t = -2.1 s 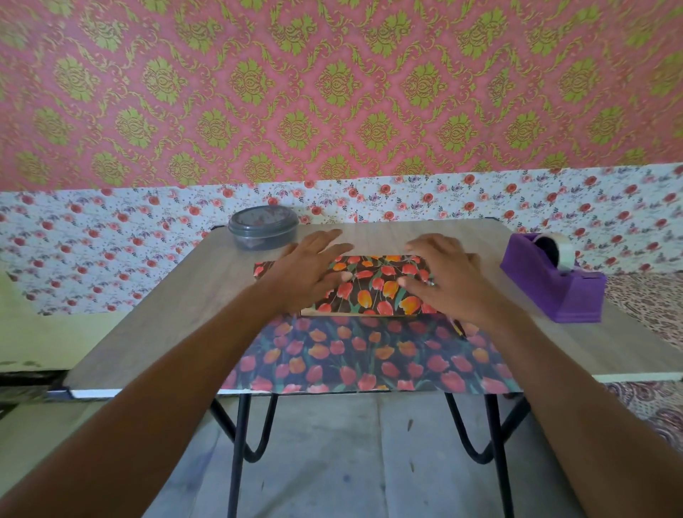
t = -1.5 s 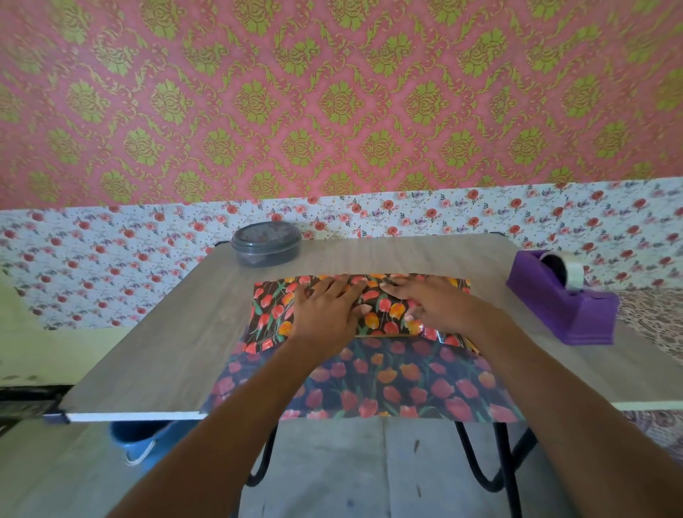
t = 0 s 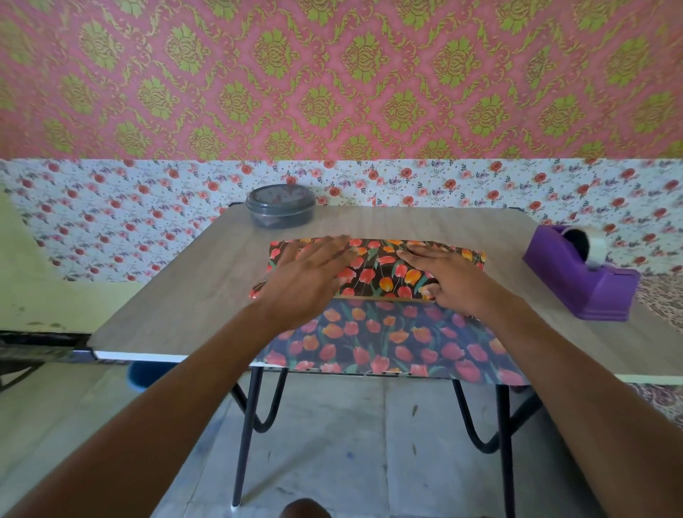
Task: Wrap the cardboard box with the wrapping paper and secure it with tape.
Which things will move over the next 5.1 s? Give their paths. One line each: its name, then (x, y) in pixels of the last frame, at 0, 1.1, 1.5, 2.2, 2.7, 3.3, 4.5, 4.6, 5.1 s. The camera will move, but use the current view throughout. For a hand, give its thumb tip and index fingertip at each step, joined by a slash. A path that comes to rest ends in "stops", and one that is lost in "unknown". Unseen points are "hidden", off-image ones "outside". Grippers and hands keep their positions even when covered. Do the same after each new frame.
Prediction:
tulip-print wrapping paper: (374, 312) (378, 312) (376, 312) (386, 309) (383, 301) stops
cardboard box with white label: (376, 286) (389, 287) (392, 287) (393, 265) (379, 251) stops
left hand: (342, 276)/(353, 247) (356, 288)/(363, 256) (374, 290)/(368, 249) (364, 279)/(380, 227) (360, 237)/(378, 209) (354, 244)/(385, 210) (359, 240)/(384, 212) stops
right hand: (429, 288)/(399, 245) (427, 289)/(413, 251) (418, 305)/(414, 251) (420, 286)/(412, 224) (418, 241)/(411, 211) (485, 237)/(483, 228) (540, 257)/(574, 256) (543, 256)/(569, 258) (575, 251)/(586, 269)

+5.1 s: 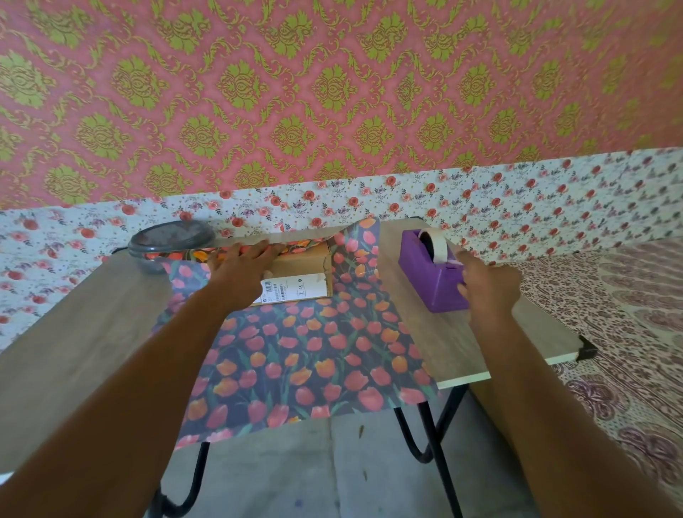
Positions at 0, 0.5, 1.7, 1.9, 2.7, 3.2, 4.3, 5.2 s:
piece of clear tape: (455, 262) (452, 300) (301, 253) (306, 251) (313, 259) hidden hidden hidden
left hand: (259, 273)/(279, 241) (259, 273)/(280, 241) (261, 279)/(279, 239) (262, 275)/(279, 238) (261, 277)/(278, 240) (261, 276)/(278, 240) (247, 274)/(251, 244) (253, 275)/(253, 242)
right hand: (455, 256)/(467, 270) (453, 294)/(453, 297) (313, 244)/(347, 235) (310, 250)/(332, 247) (322, 266)/(334, 261) (327, 268)/(303, 247) (429, 265)/(451, 256) (436, 259)/(455, 267)

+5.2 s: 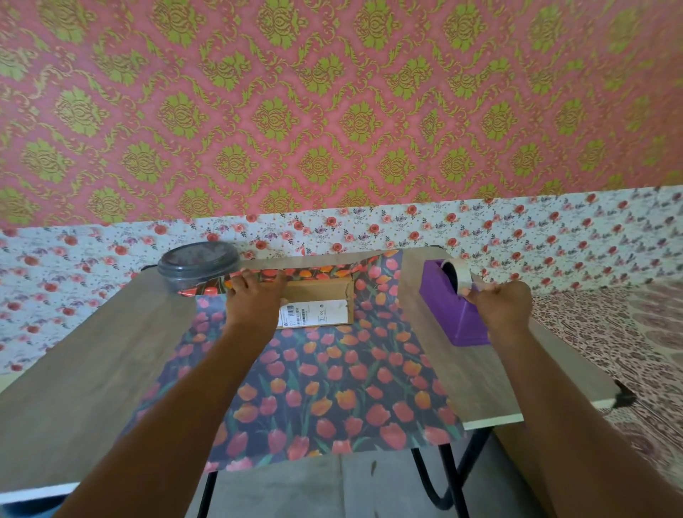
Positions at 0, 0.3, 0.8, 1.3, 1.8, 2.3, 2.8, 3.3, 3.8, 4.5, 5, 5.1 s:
tulip-print wrapping paper: (305, 358) (305, 358) (308, 358) (306, 358) (288, 360) (290, 360) (291, 359) (291, 359) (299, 358) stops
cardboard box with white label: (305, 304) (305, 304) (306, 305) (303, 305) (281, 307) (284, 306) (289, 306) (283, 306) (293, 309) (298, 317) stops
piece of clear tape: hidden (478, 290) (475, 326) (344, 284) (268, 276) (265, 279) (272, 280) hidden hidden hidden hidden hidden
left hand: (276, 299)/(278, 266) (278, 298)/(278, 267) (278, 300)/(278, 270) (288, 300)/(259, 284) (255, 296)/(246, 281) (252, 298)/(242, 291) (249, 293)/(242, 287) (250, 293)/(243, 287) (243, 301)/(240, 298) (247, 323)/(232, 326) (260, 316)/(248, 294) (266, 314)/(258, 282)
right hand: (460, 291)/(479, 300) (482, 287)/(483, 299) (480, 324)/(475, 330) (346, 281)/(339, 280) (272, 273)/(282, 271) (270, 279)/(273, 279) (285, 287)/(291, 286) (293, 295)/(278, 289) (311, 283)/(315, 262) (317, 324)/(320, 285) stops

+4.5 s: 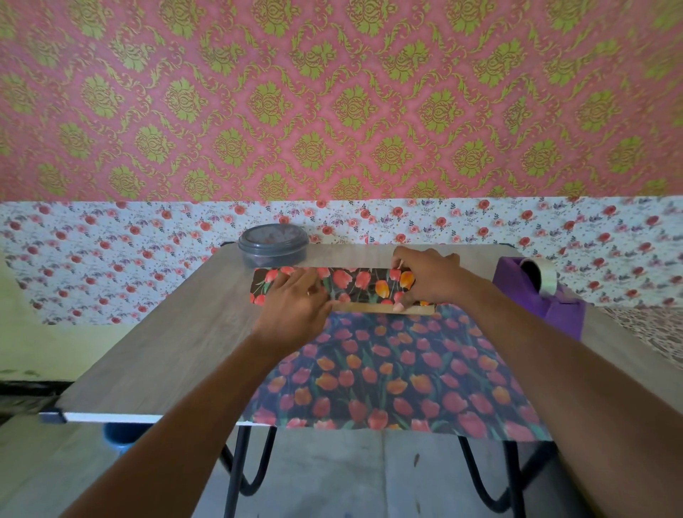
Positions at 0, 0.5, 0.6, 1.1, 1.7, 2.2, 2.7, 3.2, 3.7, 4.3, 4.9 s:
tulip-print wrapping paper: (376, 342) (374, 343) (375, 342) (375, 340) (375, 355) (361, 353) (362, 334) (360, 325) (362, 320) (370, 318) (380, 317)
cardboard box with white label: (376, 300) (374, 303) (374, 301) (375, 301) (379, 333) (366, 336) (366, 327) hidden hidden hidden hidden
left hand: (329, 301)/(315, 302) (342, 295)/(332, 273) (346, 294)/(339, 263) (332, 297)/(325, 260) (369, 375)/(361, 323) (340, 402)/(349, 402) (298, 346)/(313, 346) (324, 303)/(334, 302) (341, 289)/(331, 296) (350, 270)/(336, 285) (324, 316)/(326, 295)
right hand: (392, 309)/(397, 272) (392, 309)/(392, 270) (393, 307)/(392, 269) (412, 313)/(390, 262) (395, 333)/(389, 292) (385, 332)/(370, 270) (383, 320)/(384, 283) (404, 327)/(384, 297) (446, 326)/(403, 294) (400, 335)/(433, 326) (449, 306)/(456, 289)

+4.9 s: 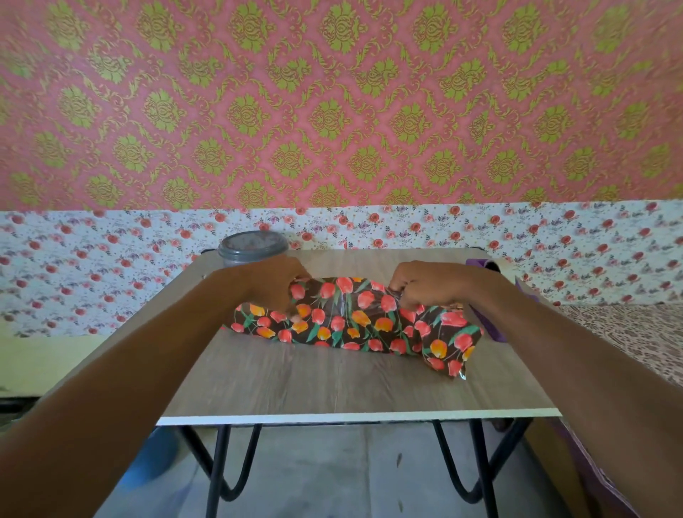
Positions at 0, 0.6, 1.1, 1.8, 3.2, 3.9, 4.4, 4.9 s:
left hand: (298, 318)/(300, 297) (289, 297)/(293, 287) (309, 295)/(307, 278) (305, 299)/(305, 288) (307, 303)/(306, 282) (307, 304)/(302, 282) stops
right hand: (413, 304)/(417, 288) (419, 287)/(412, 283) (415, 284)/(407, 287) (441, 311)/(425, 275) (469, 306)/(468, 309) (485, 313)/(482, 332) (432, 317)/(422, 306) (350, 283)/(350, 285)

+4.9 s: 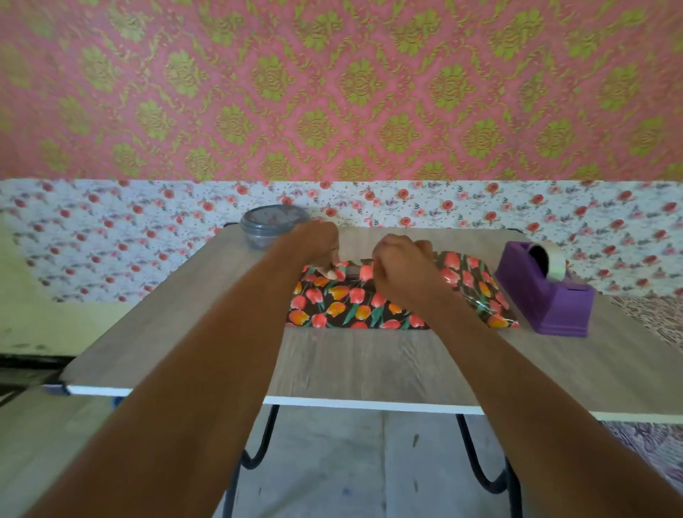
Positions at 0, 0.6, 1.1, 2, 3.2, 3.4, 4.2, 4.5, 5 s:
tulip-print wrapping paper: (374, 297) (356, 295) (360, 296) (375, 298) (369, 295) stops
left hand: (330, 281)/(326, 257) (313, 260)/(297, 260) (301, 258)/(316, 248) (337, 272)/(339, 270) (394, 271)/(391, 278) (395, 277)/(399, 275) (405, 274)/(398, 282) (405, 273)/(400, 277) (404, 272)/(400, 274)
right hand: (380, 263)/(379, 266) (357, 263)/(364, 266) (355, 265)/(368, 267) (412, 269)/(428, 271) (425, 265)/(425, 256) (439, 259)/(428, 252) (548, 281)/(574, 287) (549, 280)/(575, 282) (590, 284)/(584, 285)

